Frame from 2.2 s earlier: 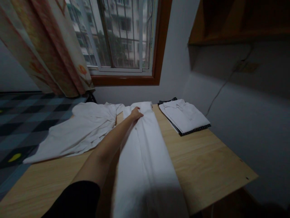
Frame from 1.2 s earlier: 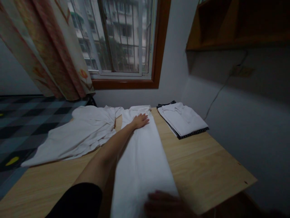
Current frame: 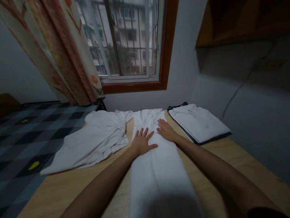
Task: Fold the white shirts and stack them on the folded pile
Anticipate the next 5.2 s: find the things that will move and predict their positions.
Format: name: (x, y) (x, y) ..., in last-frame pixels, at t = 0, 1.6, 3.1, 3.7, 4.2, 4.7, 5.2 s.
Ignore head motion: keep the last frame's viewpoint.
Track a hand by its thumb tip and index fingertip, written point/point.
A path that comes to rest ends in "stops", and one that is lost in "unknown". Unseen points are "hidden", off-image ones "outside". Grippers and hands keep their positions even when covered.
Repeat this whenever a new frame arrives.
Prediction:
white collared shirt: (158, 157) (163, 159) (160, 165) (164, 159) (166, 134) (173, 157) (171, 157)
left hand: (157, 144)/(153, 131) (143, 129)/(140, 124) (136, 176)/(144, 153) (136, 212)/(145, 167) (124, 133)/(132, 130) unknown

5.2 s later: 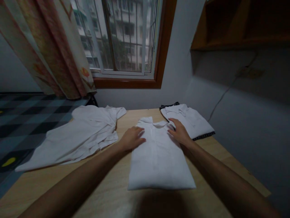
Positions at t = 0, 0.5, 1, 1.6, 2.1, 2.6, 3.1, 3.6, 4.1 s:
white collared shirt: (159, 154) (158, 151) (158, 155) (158, 156) (170, 148) (191, 119) (191, 120) (191, 124) (191, 124)
white long-sleeved shirt: (79, 136) (79, 136) (79, 136) (79, 136) (79, 136) (79, 136) (79, 136) (87, 132) (98, 128)
left hand: (145, 139)/(145, 131) (144, 129)/(144, 131) (154, 133)/(150, 122) unknown
right hand: (169, 130)/(168, 122) (166, 130)/(164, 131) (154, 130)/(159, 121) (179, 147)/(180, 142) (184, 136)/(174, 126) (203, 114)/(203, 112) (189, 123)/(189, 118) (191, 124)/(191, 121) (157, 124)/(146, 129)

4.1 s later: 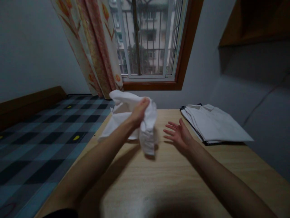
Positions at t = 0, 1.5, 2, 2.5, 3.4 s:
white long-sleeved shirt: (131, 118) (185, 133) (188, 131) (167, 153) (173, 163)
left hand: (159, 106)/(157, 111) (134, 121)/(129, 114) (130, 117)/(133, 116) (129, 126)/(129, 123) (115, 168)/(121, 166)
right hand: (178, 119)/(168, 123) (219, 124)/(227, 119) (262, 107)/(258, 103) (202, 112)/(208, 103) (209, 201)/(211, 203)

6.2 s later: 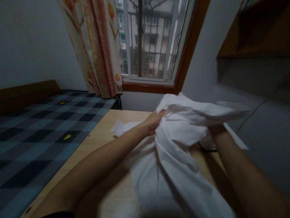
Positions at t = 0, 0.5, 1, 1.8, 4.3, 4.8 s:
white long-sleeved shirt: (174, 148) (178, 128) (165, 140) (164, 152) (158, 158) (156, 155)
left hand: (171, 110)/(171, 112) (126, 131)/(127, 126) (115, 92)/(110, 98) (113, 151)/(110, 154) outside/(139, 213) (153, 127)/(150, 119)

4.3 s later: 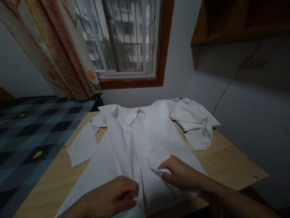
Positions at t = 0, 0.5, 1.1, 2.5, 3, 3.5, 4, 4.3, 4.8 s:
white long-sleeved shirt: (143, 154) (143, 151) (143, 148) (142, 139) (144, 147) (144, 151) (148, 148) (148, 149) (146, 147)
left hand: (135, 217)/(127, 215) (138, 124)/(133, 116) (126, 100)/(126, 105) (120, 91)/(122, 95) (137, 166)/(135, 146) (137, 134)/(135, 133) (140, 115)/(138, 115) (140, 116)/(139, 116) (142, 119)/(142, 119)
right hand: (165, 180)/(162, 182) (143, 136)/(147, 125) (152, 126)/(154, 124) (152, 95)/(152, 92) (155, 158)/(154, 145) (153, 132)/(154, 127) (152, 112)/(151, 112) (145, 118)/(147, 117) (145, 112)/(144, 111)

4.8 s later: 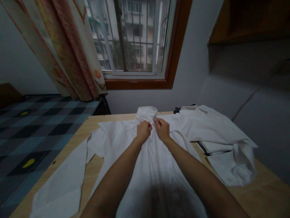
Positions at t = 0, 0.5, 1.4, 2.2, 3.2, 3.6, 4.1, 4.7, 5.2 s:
white long-sleeved shirt: (155, 167) (156, 167) (156, 165) (156, 166) (155, 164) (151, 167) (151, 162) stops
left hand: (151, 127)/(150, 128) (150, 119)/(151, 121) (152, 121)/(152, 123) (151, 121)/(151, 121) (150, 110)/(148, 114) (136, 123)/(137, 121) (139, 113)/(139, 116) (144, 112)/(142, 116) (143, 111)/(142, 115)
right hand: (156, 120)/(154, 119) (156, 120)/(155, 120) (154, 122)/(152, 121) (154, 123)/(153, 124) (157, 110)/(159, 112) (156, 113)/(155, 114) (153, 110)/(153, 112) (149, 112)/(149, 110) (153, 111)/(154, 114)

